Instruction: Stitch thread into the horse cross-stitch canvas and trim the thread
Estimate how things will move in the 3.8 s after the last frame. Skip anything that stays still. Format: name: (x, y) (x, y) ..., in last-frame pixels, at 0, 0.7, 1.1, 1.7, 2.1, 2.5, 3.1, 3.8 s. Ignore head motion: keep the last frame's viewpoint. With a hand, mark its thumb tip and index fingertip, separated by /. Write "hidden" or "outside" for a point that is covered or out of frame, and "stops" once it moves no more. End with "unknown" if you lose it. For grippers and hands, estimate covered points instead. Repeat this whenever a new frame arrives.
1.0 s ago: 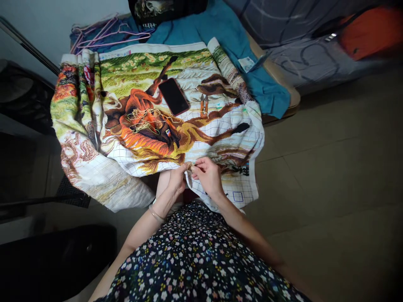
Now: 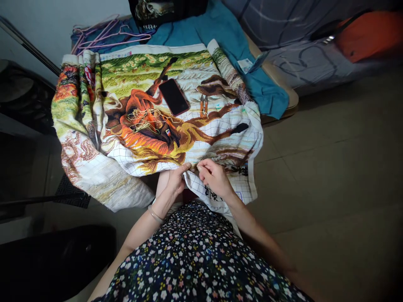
needle with golden thread: (198, 169) (194, 168) (192, 169) (191, 170) (189, 169) (192, 165) (219, 149) (194, 168)
right hand: (198, 166)/(197, 168) (196, 168)/(190, 167) (194, 168)/(192, 170) (192, 169)/(191, 172) (192, 168)/(190, 170) (191, 165)/(192, 163) (239, 142)/(237, 147) (196, 167)/(191, 166)

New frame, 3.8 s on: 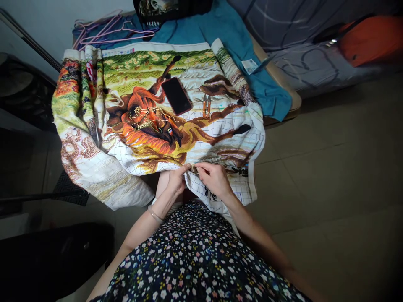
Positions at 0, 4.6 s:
horse cross-stitch canvas: (160, 124) (141, 122)
needle with golden thread: (195, 168) (186, 125)
left hand: (192, 164)/(186, 154) (172, 156)/(171, 149)
right hand: (198, 167)/(192, 166) (183, 130)/(194, 130)

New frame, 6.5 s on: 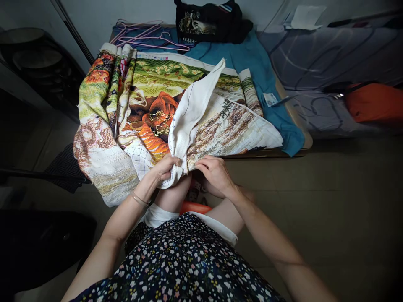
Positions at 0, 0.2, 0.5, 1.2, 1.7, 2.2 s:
left hand: (181, 167)/(183, 161) (181, 167)/(183, 159) (181, 166)/(182, 159) (189, 165)/(188, 157) stops

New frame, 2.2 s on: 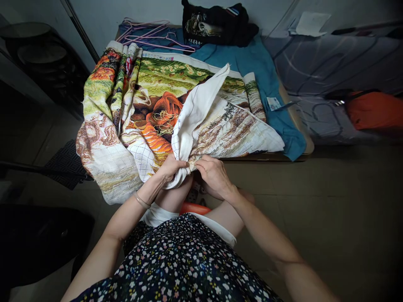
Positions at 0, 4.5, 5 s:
horse cross-stitch canvas: (168, 123) (185, 138) (184, 138)
left hand: (191, 166)/(190, 158) (211, 188)/(202, 174) (210, 188)/(202, 175)

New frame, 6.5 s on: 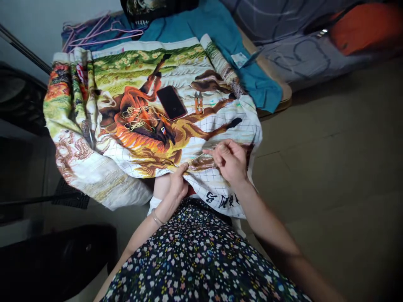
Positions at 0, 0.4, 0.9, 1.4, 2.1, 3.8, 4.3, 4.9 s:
needle with golden thread: (208, 152) (192, 165) (191, 165) (191, 162) (191, 159) (188, 169) (191, 166) hidden
left hand: (189, 163)/(185, 155) (188, 164)/(186, 156) (189, 164)/(186, 158) (189, 164)/(187, 157) (189, 164)/(188, 158) (188, 164)/(188, 162) (189, 165)/(188, 159) (184, 169)/(186, 168)
right hand: (218, 145)/(219, 150) (196, 165)/(190, 165) (196, 164)/(190, 167) (194, 161)/(191, 164) (195, 159)/(191, 165) (192, 172)/(188, 171) (195, 166)/(189, 165) (196, 198)/(192, 207)

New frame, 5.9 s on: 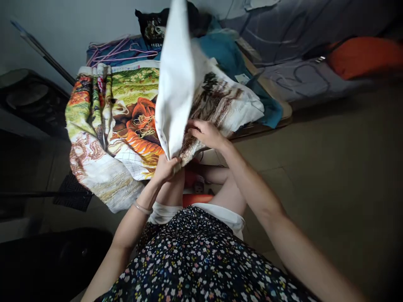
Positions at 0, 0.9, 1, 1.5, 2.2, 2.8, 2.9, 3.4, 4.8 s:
horse cross-stitch canvas: (157, 130) (148, 128) stops
needle with golden thread: hidden (176, 155) (181, 155) (193, 164) (183, 162) (183, 161) (183, 161) (182, 160) (173, 156)
left hand: (183, 161)/(181, 157) (177, 157)/(176, 152) (177, 157)/(176, 151) (178, 156)/(177, 151) (179, 157)/(176, 152) (179, 157)/(176, 152) (178, 157)/(176, 152) (178, 158)/(175, 153) (173, 160)/(173, 154)
right hand: (189, 129)/(184, 127) (180, 156)/(182, 158) (187, 149)/(189, 153) (198, 153)/(202, 157) (185, 160)/(183, 161) (184, 158)/(183, 163) (184, 158)/(185, 166) (183, 158)/(182, 162) (172, 152)/(173, 155)

